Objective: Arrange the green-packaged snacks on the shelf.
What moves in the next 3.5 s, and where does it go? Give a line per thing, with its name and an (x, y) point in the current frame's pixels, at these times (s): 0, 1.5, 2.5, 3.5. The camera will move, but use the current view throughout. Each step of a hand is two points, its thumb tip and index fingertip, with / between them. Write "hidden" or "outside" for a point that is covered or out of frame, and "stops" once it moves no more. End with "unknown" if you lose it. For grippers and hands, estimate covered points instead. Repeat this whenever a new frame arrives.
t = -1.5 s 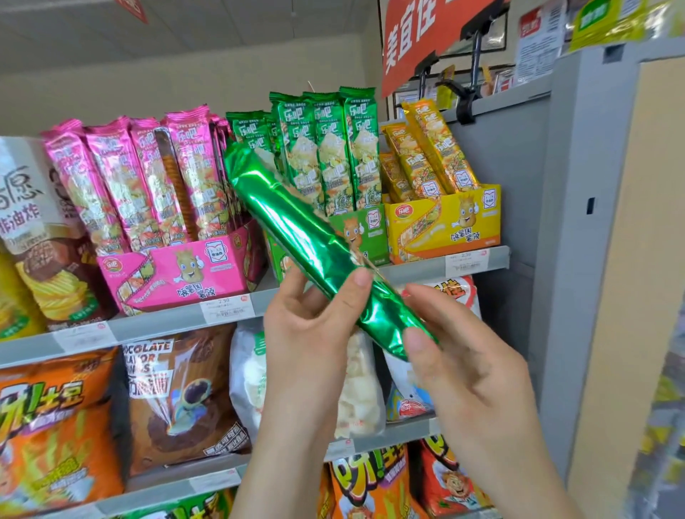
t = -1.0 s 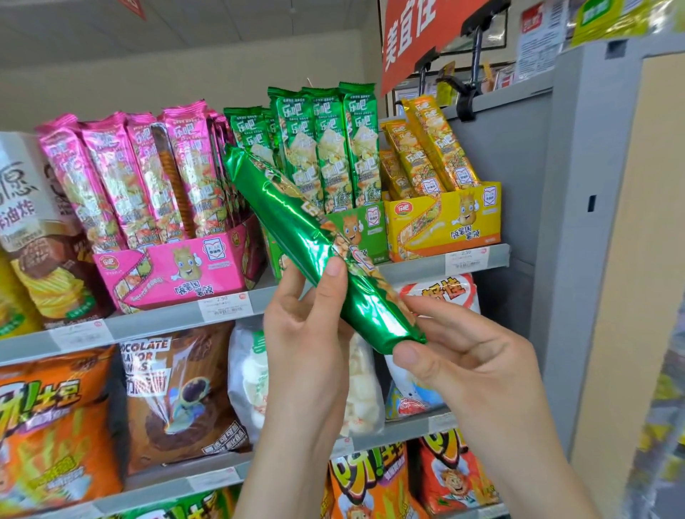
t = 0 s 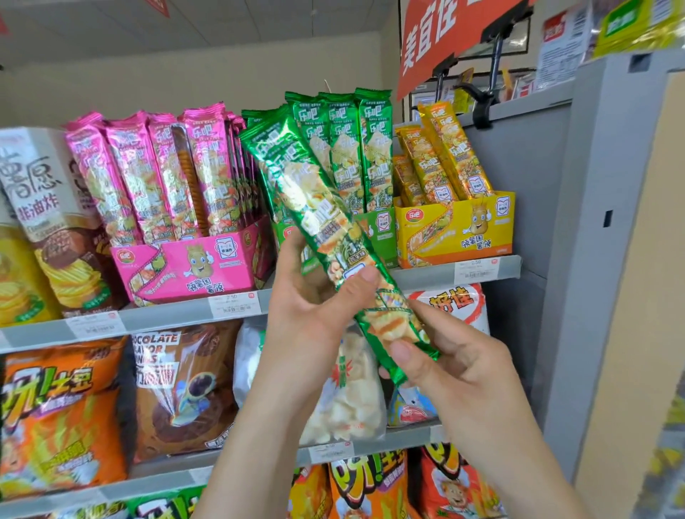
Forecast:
green foil snack pack: (337, 244) (272, 24) (298, 146) hidden
left hand: (380, 272)/(325, 218) outside (295, 127)/(304, 101) (283, 94)/(280, 96)
right hand: (389, 341)/(382, 295) (288, 97)/(297, 96) (259, 122)/(278, 77) (275, 128)/(277, 76)

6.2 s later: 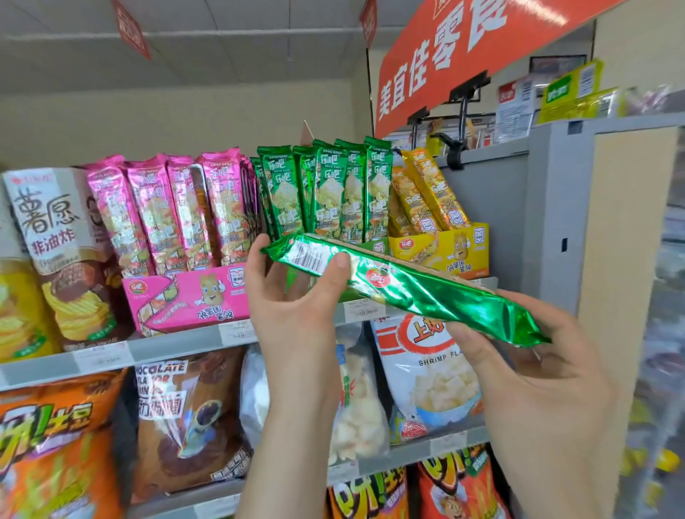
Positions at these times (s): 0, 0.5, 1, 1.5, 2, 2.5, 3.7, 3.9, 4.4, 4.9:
green foil snack pack: hidden (413, 307) (400, 311) (397, 297) (387, 291) (380, 290) (359, 253) (355, 233) (278, 31) (281, 65)

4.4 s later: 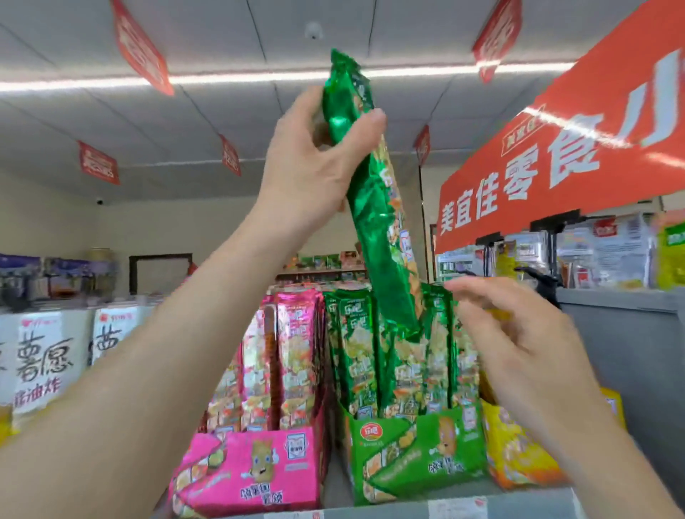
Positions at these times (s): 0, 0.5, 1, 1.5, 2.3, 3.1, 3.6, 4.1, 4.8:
green foil snack pack: (377, 198) (366, 213) (370, 248) (377, 320) hidden hidden hidden hidden hidden
green foil snack pack: hidden hidden hidden hidden hidden (371, 288) (363, 201) (408, 269) (556, 473)
left hand: (376, 115)/(363, 118) (386, 170)/(369, 135) (384, 223)/(378, 190) (378, 297)/(380, 281) (362, 296)/(365, 297) (370, 270)/(357, 273) (330, 118)/(339, 126) (343, 201)/(354, 187) (481, 346)/(453, 339)
right hand: (461, 305)/(435, 290) (367, 305)/(378, 288) (383, 308)/(374, 292) (374, 314)/(376, 293) (375, 312)/(379, 299) (357, 302)/(366, 290) (379, 234)/(393, 205) (436, 300)/(420, 272) outside/(587, 490)

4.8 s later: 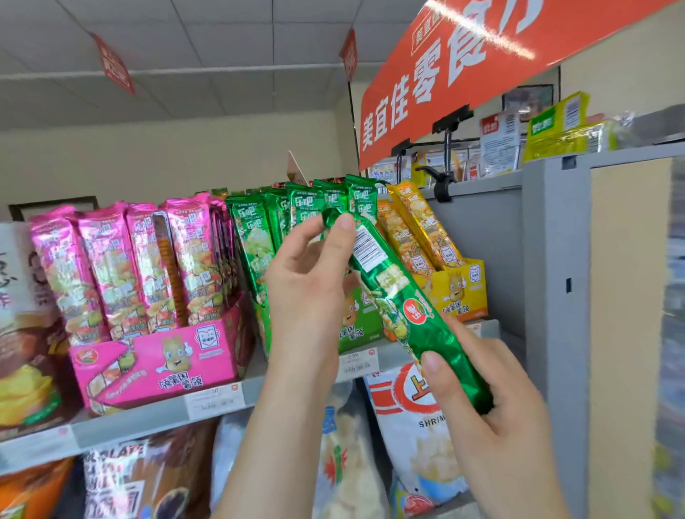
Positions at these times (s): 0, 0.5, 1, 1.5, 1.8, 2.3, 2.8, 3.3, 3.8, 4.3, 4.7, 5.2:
green foil snack pack: (407, 305) (419, 327) (416, 338) (399, 332) (395, 331) (381, 323) (400, 307) (382, 299) (380, 281) (361, 279) (332, 256) (309, 201)
left hand: (353, 216)/(335, 218) (418, 287)/(362, 246) (422, 309)/(393, 308) (446, 326)/(393, 308) (460, 360)/(404, 328) (428, 334)/(386, 314) (440, 364)/(406, 320) (433, 350)/(416, 332) (426, 326)/(410, 320) (408, 310)/(403, 313) (300, 169)/(313, 195) (292, 113)/(294, 107)
right hand: (429, 368)/(428, 313) (447, 390)/(444, 332) (438, 431)/(443, 341) (446, 425)/(449, 374) (443, 419)/(450, 365) (442, 430)/(453, 366) (497, 415)/(476, 356) (446, 416)/(437, 366) (467, 399)/(444, 387) (436, 403)/(422, 376) (371, 386)/(373, 360) (310, 318)/(361, 318)

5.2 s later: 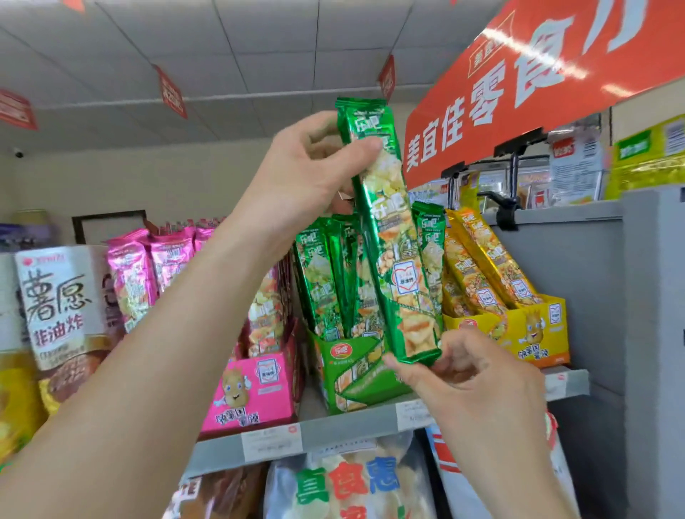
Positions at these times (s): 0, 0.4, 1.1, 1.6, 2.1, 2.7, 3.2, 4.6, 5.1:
green foil snack pack: (391, 233) (310, 96) (304, 160) (329, 217) (324, 218) hidden hidden hidden hidden
green foil snack pack: (320, 287) (320, 287) (320, 287) (320, 287) (320, 287) (320, 287) (320, 287) (305, 233) outside
left hand: (376, 141)/(377, 134) (265, 3)/outside (295, 94)/(285, 72) (330, 191)/(326, 175) (322, 192)/(323, 178) (338, 213)/(328, 225) (331, 226)/(330, 229) (309, 188)/(280, 154) (327, 389)/(342, 432)
right hand: (390, 364)/(443, 366) (374, 231)/(396, 189) (324, 230)/(318, 211) (325, 229)/(325, 212) (328, 227)/(328, 214) (324, 225)/(329, 215) (328, 227)/(350, 196) (362, 309)/(386, 241) outside

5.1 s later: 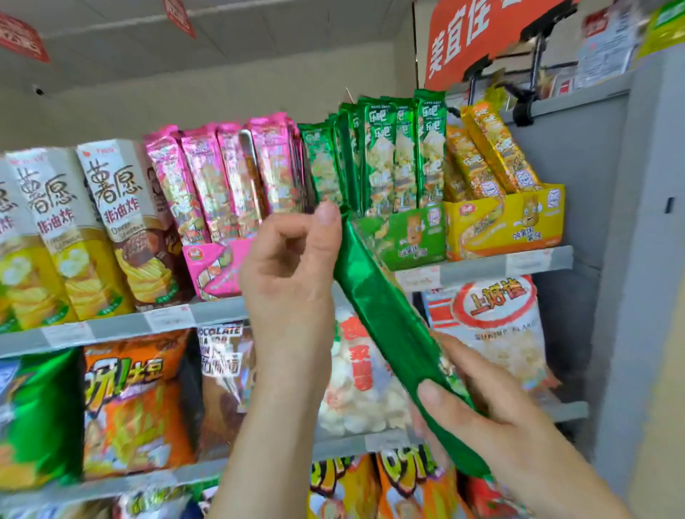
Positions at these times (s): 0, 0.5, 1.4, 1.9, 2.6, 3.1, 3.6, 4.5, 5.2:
green foil snack pack: (405, 342) (455, 406) (453, 403) (455, 383) (462, 373) (454, 356) (429, 343) (414, 315) (399, 319)
left hand: (323, 203)/(335, 236) (375, 283)/(379, 296) (403, 322)/(394, 326) (430, 317)/(406, 343) (455, 329)/(387, 280) (498, 369)/(474, 348) (424, 310)/(444, 321) (437, 344)/(446, 331) (397, 318)/(414, 304)
right hand: (427, 398)/(398, 330) (482, 438)/(422, 390) (467, 462)/(445, 393) (488, 453)/(498, 362) (478, 438)/(485, 381) (512, 393)/(487, 373) (475, 455)/(454, 407) (477, 418)/(478, 377) (468, 428)/(487, 361)

